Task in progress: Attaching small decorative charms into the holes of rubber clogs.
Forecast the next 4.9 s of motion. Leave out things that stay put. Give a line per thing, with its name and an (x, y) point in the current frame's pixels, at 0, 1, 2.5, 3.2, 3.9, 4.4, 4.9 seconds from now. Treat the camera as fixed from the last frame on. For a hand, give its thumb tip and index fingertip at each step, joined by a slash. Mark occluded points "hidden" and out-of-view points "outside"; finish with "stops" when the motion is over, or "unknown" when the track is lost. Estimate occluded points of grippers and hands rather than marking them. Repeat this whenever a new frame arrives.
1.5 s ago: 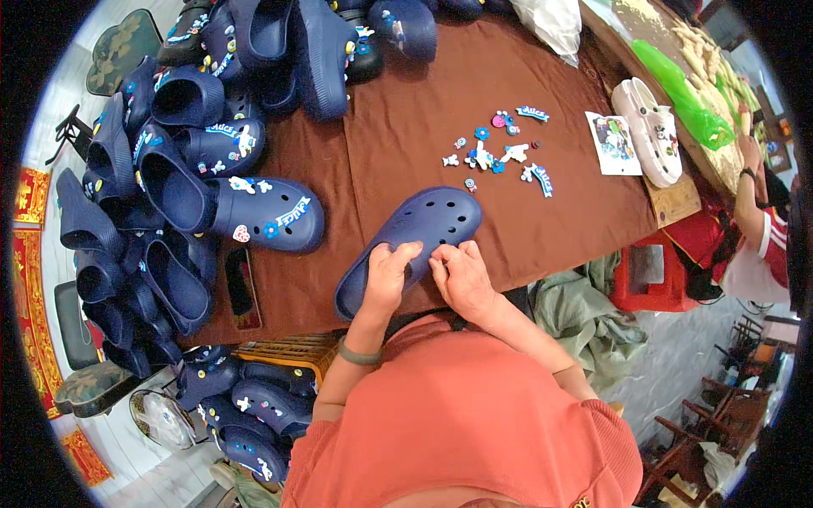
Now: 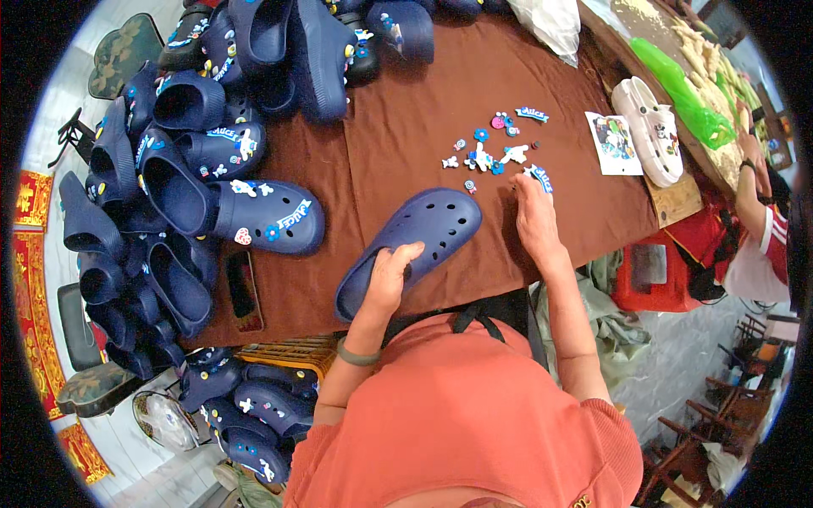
large white cartoon charm: (514, 154) (511, 148) (441, 206) (469, 184) (444, 204) (456, 209) (462, 214)
left hand: (411, 249)/(423, 248) (415, 247)/(427, 247) (422, 247)/(435, 232) (427, 244)/(440, 237) (430, 247)/(445, 240) (429, 249)/(444, 242) (435, 262)/(445, 253)
right hand: (521, 188)/(517, 175) (516, 155)/(515, 140) (463, 220)/(449, 210) (485, 181)/(473, 176) (469, 213)/(458, 194) (469, 213)/(466, 202) (465, 222)/(453, 201)

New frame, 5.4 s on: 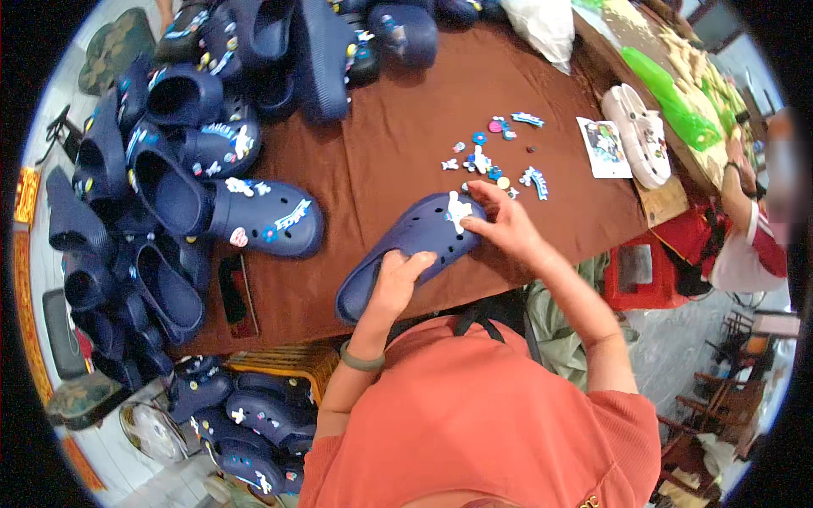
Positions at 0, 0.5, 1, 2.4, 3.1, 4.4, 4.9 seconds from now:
navy rubber clog: (410, 246) (414, 247) (453, 251) (409, 245) stops
large white cartoon charm: (457, 212) (457, 211) (490, 209) (459, 209) stops
blue flower charm: (495, 173) (495, 173) (495, 173) (495, 173) (489, 190) (455, 231) (460, 229)
left hand: (429, 253)/(438, 242) (419, 250)/(427, 255) (461, 453)/(483, 446) (417, 239)/(425, 253) (428, 246)/(438, 239) (431, 250)/(442, 252) (436, 246)/(449, 235)
right hand: (462, 223)/(469, 186) (534, 206)/(538, 201) (533, 186)/(538, 179) (476, 204)/(471, 185) (495, 195)/(498, 185) (469, 276)/(457, 245) (474, 236)/(468, 223)

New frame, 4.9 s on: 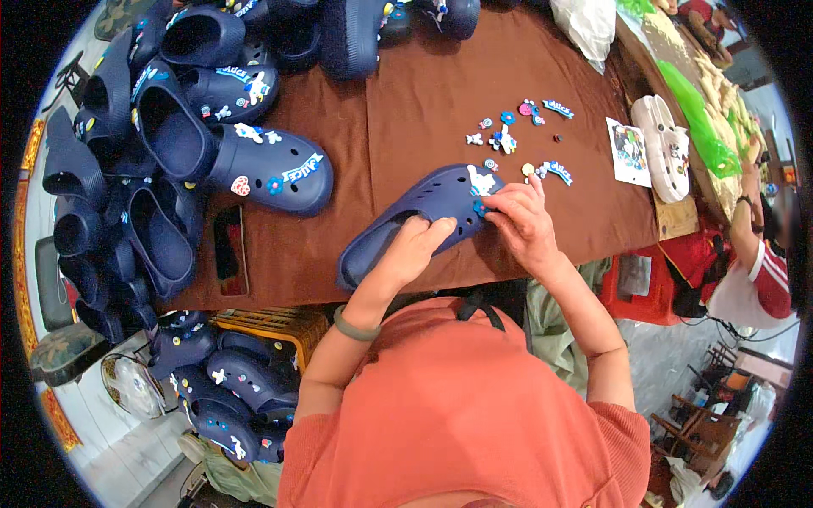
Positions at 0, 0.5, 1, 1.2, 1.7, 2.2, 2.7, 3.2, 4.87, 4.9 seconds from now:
large white cartoon charm: (481, 182) (480, 183) (480, 182) (483, 183) (482, 185) (482, 187) (487, 191) (486, 189) (496, 189) (495, 189)
blue flower charm: (479, 207) (480, 207) (478, 206) (480, 207) (480, 209) (480, 212) (483, 216) (481, 214) (552, 199) (560, 196)
left hand: (452, 220)/(465, 211) (453, 227)/(467, 217) (448, 218)/(461, 218) (450, 222)/(463, 217) (453, 230)/(464, 229) (450, 224)/(463, 222) (458, 228)/(471, 224) (452, 228)/(468, 219) (449, 230)/(455, 227) (449, 230)/(456, 227)
right hand: (491, 216)/(488, 201) (509, 242)/(485, 211) (503, 233)/(482, 209) (491, 221)/(489, 210) (486, 227)/(485, 210) (478, 225)/(486, 211) (499, 227)/(492, 212) (486, 229)/(482, 216) (554, 206)/(556, 197) (559, 204)/(566, 193)

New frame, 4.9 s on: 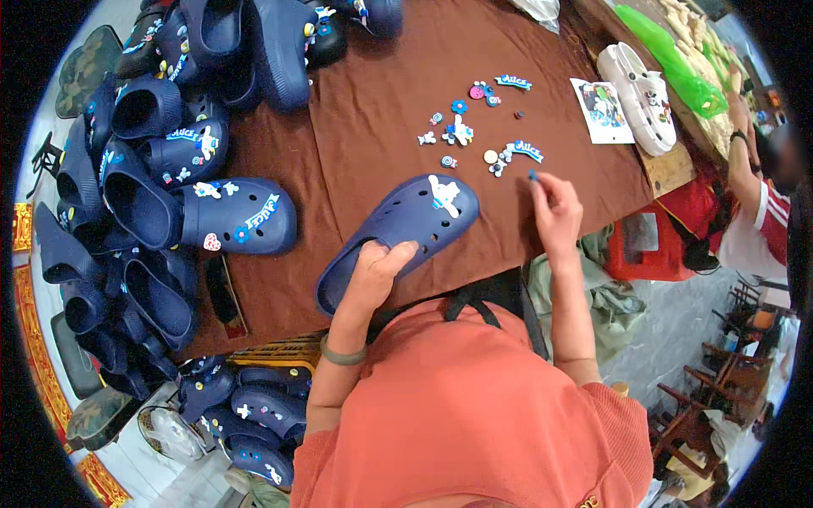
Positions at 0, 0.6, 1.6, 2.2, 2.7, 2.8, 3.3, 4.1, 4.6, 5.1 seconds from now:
navy rubber clog: (396, 236) (394, 236) (392, 236) (395, 234) (396, 236) (396, 235) (394, 235) (388, 227) (390, 232) (368, 216)
large white cartoon charm: (443, 196) (446, 195) (445, 194) (446, 193) (445, 194) (444, 193) (444, 194) (428, 191) (434, 193) (440, 196)
blue flower charm: (533, 177) (556, 147) stops
small white bunny charm: (497, 168) (494, 177) (445, 222) (443, 220) (445, 223) (445, 222) (447, 223) (427, 218) (434, 220) (442, 223)
round pale yellow charm: (490, 156) (490, 156) (490, 156) (490, 156) (490, 156) (490, 156) (487, 155) (418, 256) (423, 257) (429, 259)
small white bunny charm: (506, 155) (506, 155) (506, 155) (506, 155) (506, 155) (504, 153) (504, 160) (503, 172) stops
left hand: (413, 243)/(423, 236) (412, 243)/(426, 229) (419, 244)/(433, 236) (413, 241)/(420, 251) (409, 244)/(420, 236) (411, 245)/(421, 238) (410, 243)/(425, 232) (388, 235)/(387, 248) (392, 234)/(387, 235) (382, 224)/(382, 229)
right hand: (535, 185)/(540, 172) (503, 181)/(502, 168) (465, 238)/(455, 221) (463, 242)/(448, 222) (513, 167)/(514, 159) (510, 160)/(511, 149) (498, 159)/(496, 145) (416, 259)/(423, 250) (404, 245)/(411, 227) (388, 245)/(396, 222)

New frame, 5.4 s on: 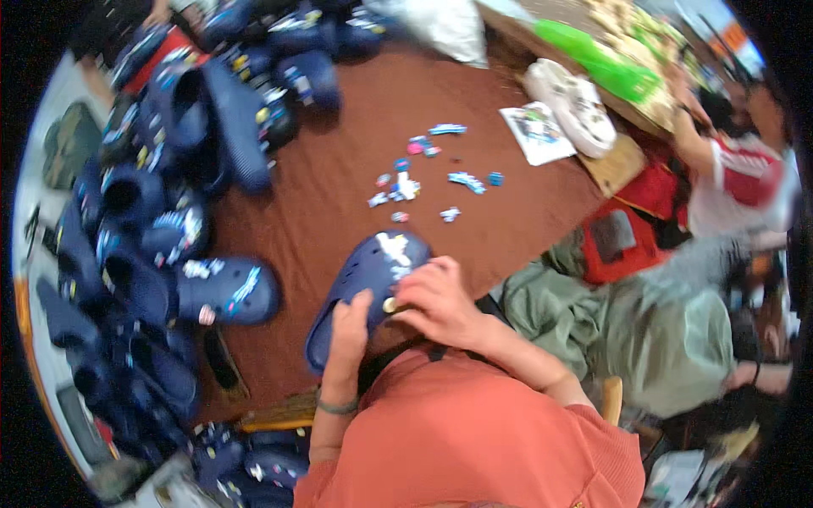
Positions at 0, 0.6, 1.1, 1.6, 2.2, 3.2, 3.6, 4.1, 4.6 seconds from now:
navy rubber clog: (365, 290) (358, 299) (361, 305) (367, 320) (368, 321) (359, 307) (365, 307) (367, 308) (360, 313)
large white cartoon charm: (394, 249) (397, 253) (408, 259) (430, 279) (424, 275) (407, 265) (414, 268) stops
small white bunny charm: (400, 272) (405, 278) (415, 286) (431, 296) (426, 296) (417, 289) stops
round pale yellow charm: (390, 305) (391, 312) (398, 321) (403, 326) (409, 332) (401, 323) stops
small lollipop charm: (432, 151) (427, 149) hidden hidden hidden (364, 279) (369, 284) (371, 286) (364, 285)
blue flower charm: (401, 164) (401, 164) (401, 164) (401, 164) (401, 164) (401, 164) (401, 164) (407, 170) (367, 270)
left hand: (366, 296)/(381, 291) (368, 299)/(379, 290) (392, 313)/(392, 292) (417, 332)/(412, 311) (409, 330)/(405, 314) (389, 319)/(382, 289) (399, 326)/(393, 297) (405, 326)/(400, 301) (400, 323)/(394, 294)
right hand: (399, 314)/(403, 304) (432, 143)/(437, 139) (425, 184)/(427, 178) (394, 303)/(390, 285) (386, 299)/(358, 268) (422, 272)/(406, 251) (417, 160)/(415, 153) (412, 170)/(417, 158) (382, 267)/(376, 255)

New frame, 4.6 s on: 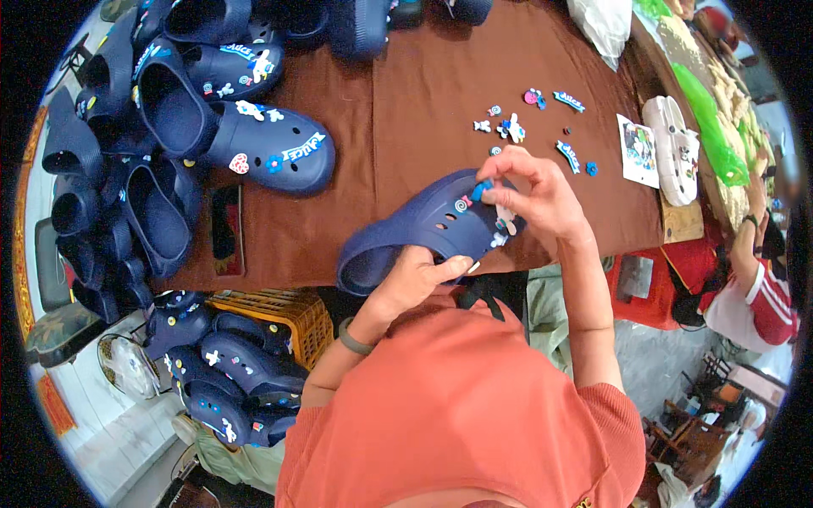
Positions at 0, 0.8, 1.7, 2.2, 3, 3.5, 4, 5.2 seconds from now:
large white cartoon charm: (506, 216) (503, 219) hidden hidden hidden (491, 187) stops
small white bunny charm: (499, 239) (498, 240) hidden hidden hidden (485, 220) (486, 223) (475, 226)
round pale yellow charm: (474, 267) (471, 268) (462, 247) (468, 250) (469, 251) (465, 244) stops
small lollipop charm: (462, 204) (456, 209) hidden hidden hidden (446, 181) stops
blue flower charm: (481, 190) (437, 231) (427, 196) (426, 203) (428, 204) (426, 194) stops
left hand: (469, 260)/(470, 228) (462, 264)/(462, 247) (409, 197)/(433, 194) (414, 204)/(437, 228) (414, 206)/(434, 236) (462, 238)/(469, 221) (458, 234)/(467, 223) (453, 227)/(461, 221)
right hand: (484, 195)/(482, 180) (444, 231)/(419, 203) (446, 203)/(432, 197) (456, 205)/(439, 206) (463, 212)/(442, 209) (497, 229)/(488, 210) (493, 227)/(495, 216) (483, 236)/(480, 216)

